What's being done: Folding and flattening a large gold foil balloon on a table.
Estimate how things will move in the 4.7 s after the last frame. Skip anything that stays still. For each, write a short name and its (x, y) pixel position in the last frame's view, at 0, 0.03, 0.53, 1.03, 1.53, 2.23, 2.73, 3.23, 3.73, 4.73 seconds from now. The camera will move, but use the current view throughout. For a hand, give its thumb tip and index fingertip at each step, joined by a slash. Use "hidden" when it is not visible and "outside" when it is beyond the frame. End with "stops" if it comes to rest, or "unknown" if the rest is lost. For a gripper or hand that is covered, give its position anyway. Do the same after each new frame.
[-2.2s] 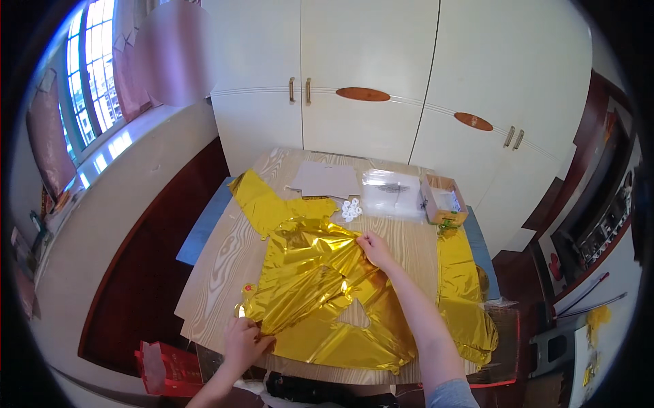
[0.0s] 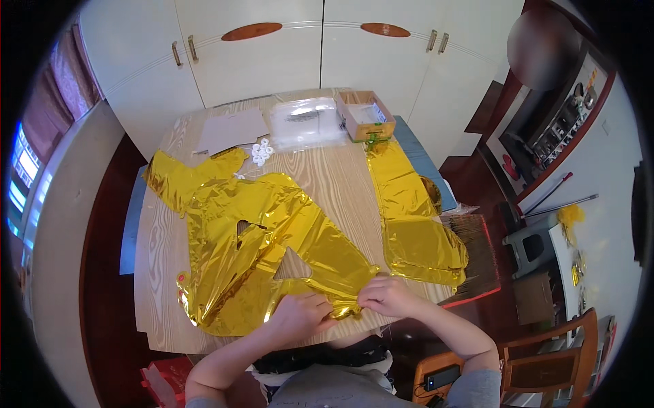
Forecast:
left hand: (332, 324)/(326, 313) (334, 322)/(327, 312) (342, 314)/(337, 307) (349, 305)/(345, 302) (346, 300)/(341, 295) (339, 289)/(333, 285) (308, 256)/(302, 256) (304, 255)/(299, 253) (252, 216)/(250, 220) (184, 196)/(183, 202)
right hand: (362, 305)/(362, 302) (362, 304)/(362, 301) (358, 306)/(359, 301) (357, 316)/(357, 298) (354, 320)/(356, 308) (351, 308)/(359, 278) (337, 304)/(346, 265) (325, 283)/(327, 245) (312, 272)/(313, 234) (306, 256)/(308, 218)

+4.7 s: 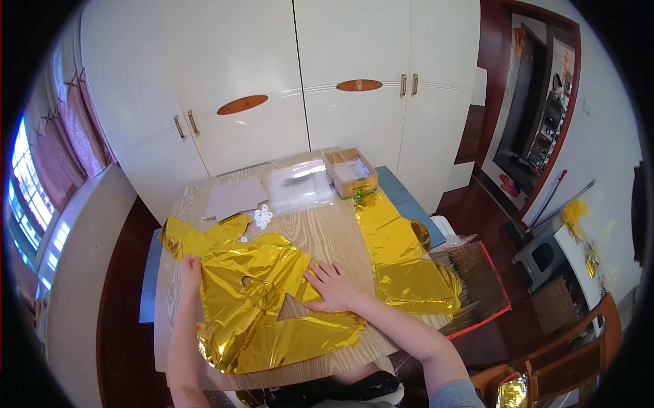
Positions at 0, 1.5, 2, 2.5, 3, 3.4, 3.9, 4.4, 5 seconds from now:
left hand: (197, 256)/(197, 262) (326, 348)/(321, 341) (323, 342)/(321, 340) (330, 341)/(324, 334) (331, 325)/(328, 327) (312, 313)/(304, 315) (291, 305)/(288, 303) (223, 283)/(221, 289) (194, 282)/(195, 282)
right hand: (309, 304)/(308, 271) (344, 337)/(347, 333) (342, 338)/(346, 333) (359, 325)/(360, 319) (364, 305)/(359, 298) (352, 286)/(357, 283) (318, 317)/(310, 296) (311, 297)/(312, 270) (332, 357)/(321, 340)

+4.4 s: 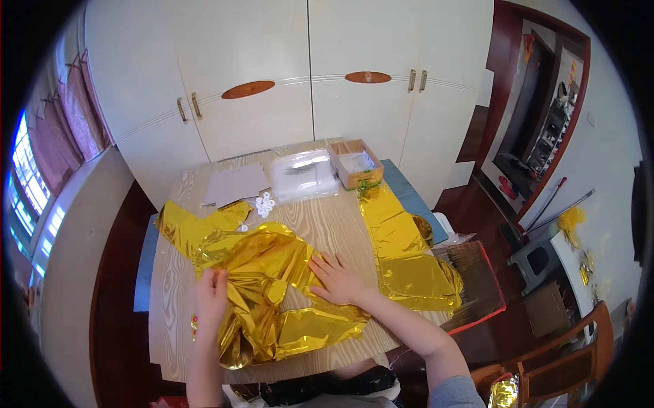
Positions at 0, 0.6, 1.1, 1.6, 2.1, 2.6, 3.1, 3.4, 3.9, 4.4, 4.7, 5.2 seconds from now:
left hand: (223, 272)/(220, 279) (191, 270)/(192, 271) (255, 358)/(234, 354) (228, 363)/(225, 358) (228, 365)/(220, 359) (223, 350)/(217, 349) (250, 338)/(241, 326) (289, 352)/(283, 343) (306, 355)/(302, 346) (298, 346)/(294, 346) (307, 347)/(300, 345) (334, 305)/(330, 296)
right hand: (312, 289)/(314, 261) (332, 352)/(321, 334) (322, 352)/(312, 338) (297, 331)/(289, 318) (259, 308)/(253, 279) (255, 294)/(251, 274) (344, 344)/(334, 331) (353, 338)/(349, 333) (339, 333)/(345, 327) (359, 323)/(359, 321) (361, 309)/(359, 306) (353, 295)/(349, 285)

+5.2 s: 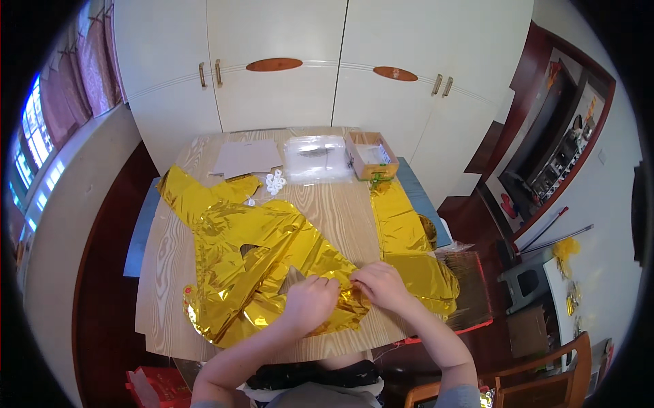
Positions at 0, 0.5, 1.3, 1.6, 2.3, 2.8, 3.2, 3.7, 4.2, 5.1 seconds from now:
left hand: (336, 293)/(333, 283) (323, 272)/(314, 265) (307, 280)/(302, 278) (305, 278)/(301, 276) (260, 264)/(258, 260) (210, 244)/(207, 252) (206, 235)/(205, 238) (202, 233)/(200, 232) (221, 327)/(213, 323) (194, 337)/(188, 330)
right hand: (356, 285)/(354, 274) (365, 285)/(368, 269) (348, 262)/(349, 251) (343, 262)/(341, 255) (334, 242)/(333, 228) (326, 336)/(314, 304) (320, 343)/(309, 320) (326, 337)/(314, 325) (324, 338)/(319, 329) (272, 262)/(265, 252)

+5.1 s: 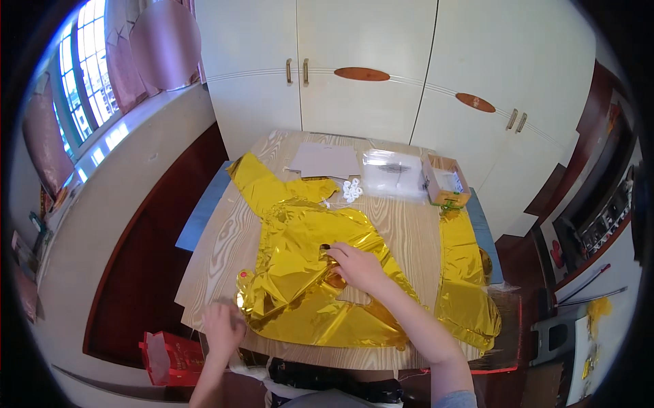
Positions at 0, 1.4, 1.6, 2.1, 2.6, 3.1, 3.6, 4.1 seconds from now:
large gold foil letter balloon: (319, 277) (331, 277) (331, 277) (331, 277) (332, 277) (333, 277) (336, 276) (328, 275)
left hand: (236, 321)/(233, 314) (333, 347)/(341, 328) (358, 352)/(364, 337) (369, 343)/(364, 339) (372, 343)/(364, 339) (380, 332)/(374, 329) (367, 299)/(360, 302) (293, 217)/(287, 219)
right hand: (337, 267)/(333, 256) (391, 351)/(386, 335) (394, 344)/(393, 339) (389, 339)/(392, 337) (395, 338)/(395, 333) (395, 338)/(398, 332) (385, 341)/(398, 312) (385, 341)/(399, 309)

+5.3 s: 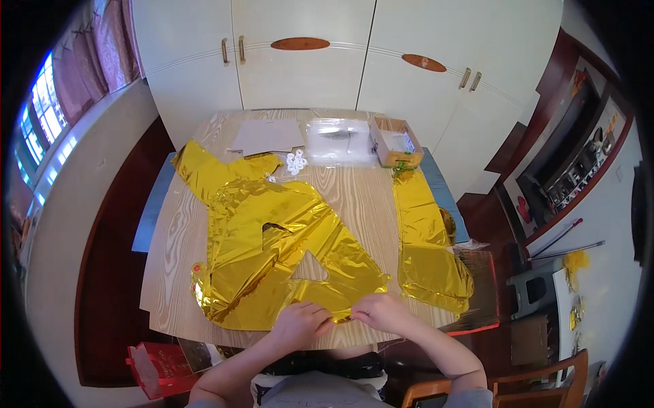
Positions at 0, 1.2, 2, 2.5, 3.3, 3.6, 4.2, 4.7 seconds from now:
left hand: (331, 325)/(327, 318) (339, 306)/(333, 306) (279, 227)/(272, 227) (215, 205)/(210, 203) (334, 312)/(329, 308) (334, 310)/(330, 309) (339, 304)/(325, 304) (344, 305)/(336, 302)
right hand: (354, 318)/(355, 314) (353, 323)/(353, 312) (357, 317)/(361, 297) (353, 323)/(349, 305) (352, 305)/(350, 303) (350, 307)/(351, 302) (357, 305)/(357, 298) (357, 300)/(361, 294)

